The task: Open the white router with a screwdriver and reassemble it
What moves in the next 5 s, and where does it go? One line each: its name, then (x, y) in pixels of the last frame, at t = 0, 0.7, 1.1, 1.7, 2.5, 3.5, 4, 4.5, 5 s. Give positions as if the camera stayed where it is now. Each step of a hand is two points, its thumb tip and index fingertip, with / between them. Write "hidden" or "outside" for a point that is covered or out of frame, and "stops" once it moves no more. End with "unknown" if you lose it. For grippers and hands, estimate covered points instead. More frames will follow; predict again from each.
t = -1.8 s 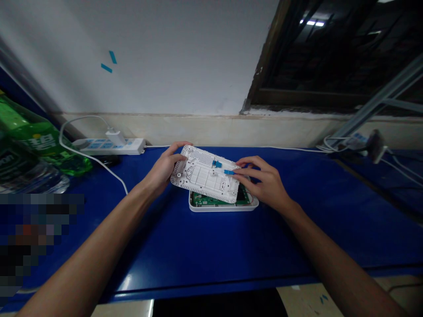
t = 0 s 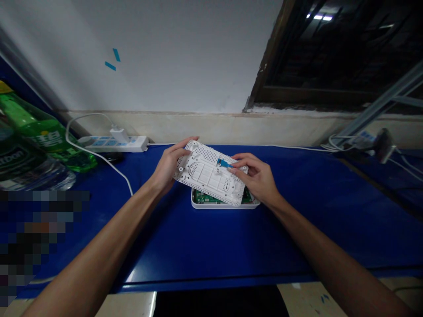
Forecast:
white router cover: (210, 174) (210, 174) (210, 174) (224, 147) (217, 171) (223, 184) (224, 188) stops
blue tape strip: (226, 165) (225, 166) (225, 165) (238, 160) hidden hidden hidden hidden hidden
left hand: (193, 153)/(199, 139) (193, 154)/(199, 139) (194, 153)/(200, 138) (185, 134)/(203, 137) (207, 159)/(205, 149) (211, 210)/(219, 166) (211, 210)/(220, 169) (215, 207)/(221, 170) (215, 209)/(222, 171)
right hand: (230, 169)/(232, 170) (230, 170)/(232, 172) (229, 169)/(232, 171) (233, 165)/(240, 160) (229, 190)/(225, 176) (237, 206)/(224, 173) (237, 207)/(225, 174) (238, 203)/(228, 175) (238, 204)/(229, 176)

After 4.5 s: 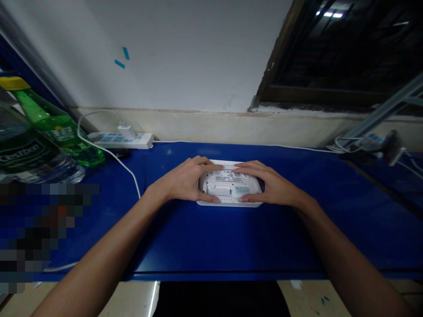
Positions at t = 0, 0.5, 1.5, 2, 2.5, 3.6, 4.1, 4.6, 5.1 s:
small screwdriver with clear and red handle: hidden hidden hidden hidden (262, 182) (240, 170) (255, 171) (252, 176) (251, 176)
left hand: (220, 203)/(226, 167) (220, 205)/(227, 169) (227, 202)/(226, 171) (226, 204)/(227, 170) (237, 174)/(238, 168) (239, 161)/(237, 166) (234, 173)/(238, 170) (234, 181)/(244, 176) (235, 179)/(240, 175)
right hand: (242, 201)/(233, 173) (242, 202)/(233, 174) (241, 202)/(233, 175) (251, 173)/(243, 168) (260, 192)/(267, 186) (253, 197)/(254, 188) (262, 175)/(253, 166) (257, 181)/(249, 174) (255, 181)/(248, 176)

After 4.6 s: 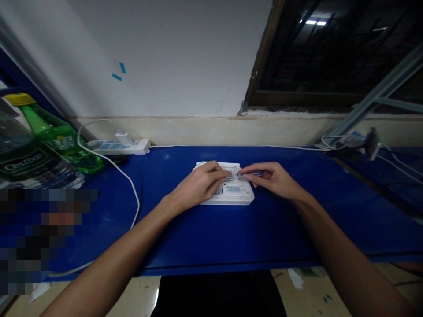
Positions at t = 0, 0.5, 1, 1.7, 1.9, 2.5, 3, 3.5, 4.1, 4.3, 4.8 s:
small screwdriver with clear and red handle: (241, 174) (239, 174) (234, 180) (243, 171) (249, 169) (277, 168) (276, 174) (270, 167) (267, 170) (278, 176) (278, 172)
tiny screw: hidden hidden hidden hidden hidden (258, 181) (258, 180) (249, 168) hidden hidden hidden
tiny screw: hidden hidden hidden hidden hidden (259, 184) (259, 184) (259, 184) (259, 184) (259, 184) (257, 175)
left hand: (224, 180)/(233, 175) (225, 178)/(230, 174) (231, 183)/(228, 173) (222, 165)/(218, 162) (222, 170)/(220, 164) (233, 196)/(236, 179) (234, 196)/(236, 180) (232, 197)/(229, 172) stops
right hand: (245, 178)/(239, 173) (243, 179)/(237, 174) (239, 185)/(236, 178) (243, 175)/(241, 173) (246, 173)/(247, 170) (271, 170)/(272, 168) (272, 177)/(270, 173) (266, 168)/(266, 164) (261, 172)/(261, 169) (273, 179)/(271, 174) (274, 175)/(273, 170)

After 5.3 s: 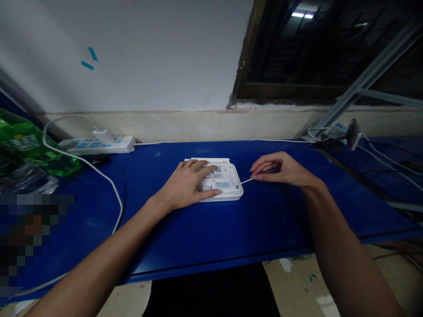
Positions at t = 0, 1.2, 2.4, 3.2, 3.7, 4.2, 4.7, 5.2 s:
white router cover: (211, 180) (210, 173) (211, 173) (216, 172) stops
white router base with circuit board: (212, 192) (211, 186) (212, 185) (215, 184) stops
small screwdriver with clear and red handle: (258, 176) (264, 168) (232, 180) (233, 171) (232, 174) stops
left hand: (220, 193)/(217, 167) (216, 185)/(205, 164) (211, 203)/(205, 161) (216, 198)/(211, 162) stops
right hand: (256, 181)/(251, 172) (261, 171)/(259, 165) (235, 179)/(234, 184) (227, 175)/(225, 155) (237, 168)/(228, 156) stops

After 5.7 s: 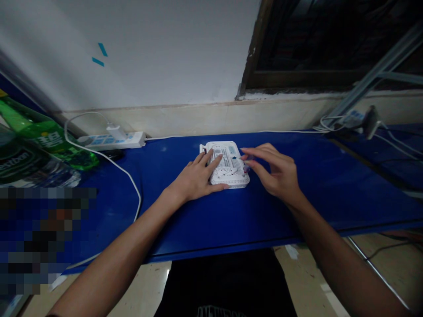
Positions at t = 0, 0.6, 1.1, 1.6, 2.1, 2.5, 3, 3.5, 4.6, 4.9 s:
right hand: (247, 164)/(241, 150) (247, 163)/(242, 151) (251, 160)/(241, 148) (252, 161)/(241, 147) (250, 162)/(241, 149) (251, 162)/(242, 146) (248, 163)/(241, 148) (249, 164)/(239, 149) (244, 169)/(240, 150) (240, 168)/(240, 150)

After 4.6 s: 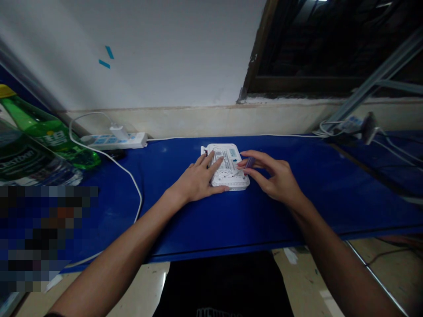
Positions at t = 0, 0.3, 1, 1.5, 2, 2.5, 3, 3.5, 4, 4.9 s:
white router cover: (227, 166) (227, 166) (227, 166) (227, 167) (220, 173) (219, 169) stops
white router base with circuit board: (227, 177) (227, 177) (227, 177) (227, 178) (221, 184) (220, 180) stops
small screwdriver with clear and red handle: (247, 166) (248, 166) (248, 166) (265, 137) (256, 146) (255, 158) (248, 166) (249, 167) (248, 164) (248, 162)
right hand: (245, 172)/(241, 153) (241, 171)/(241, 153) (245, 172)/(243, 154) (257, 143)/(265, 119) (250, 150)/(256, 128) (250, 162)/(251, 142) (247, 160)/(243, 149) (250, 158)/(244, 150) (253, 156)/(242, 145) (252, 154)/(242, 142)

